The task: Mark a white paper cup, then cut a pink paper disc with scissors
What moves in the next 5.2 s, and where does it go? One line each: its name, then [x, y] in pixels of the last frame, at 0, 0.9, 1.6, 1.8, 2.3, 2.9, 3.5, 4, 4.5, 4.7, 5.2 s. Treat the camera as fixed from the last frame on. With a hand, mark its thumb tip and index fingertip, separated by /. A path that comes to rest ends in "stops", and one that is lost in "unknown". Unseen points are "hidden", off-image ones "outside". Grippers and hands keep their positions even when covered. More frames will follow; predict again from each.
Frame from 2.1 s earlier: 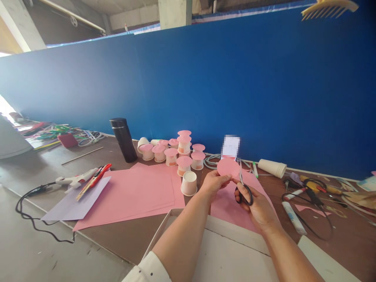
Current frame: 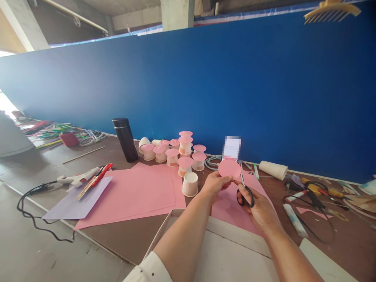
left hand: [235, 176]/[232, 176] [231, 171]/[227, 173] stops

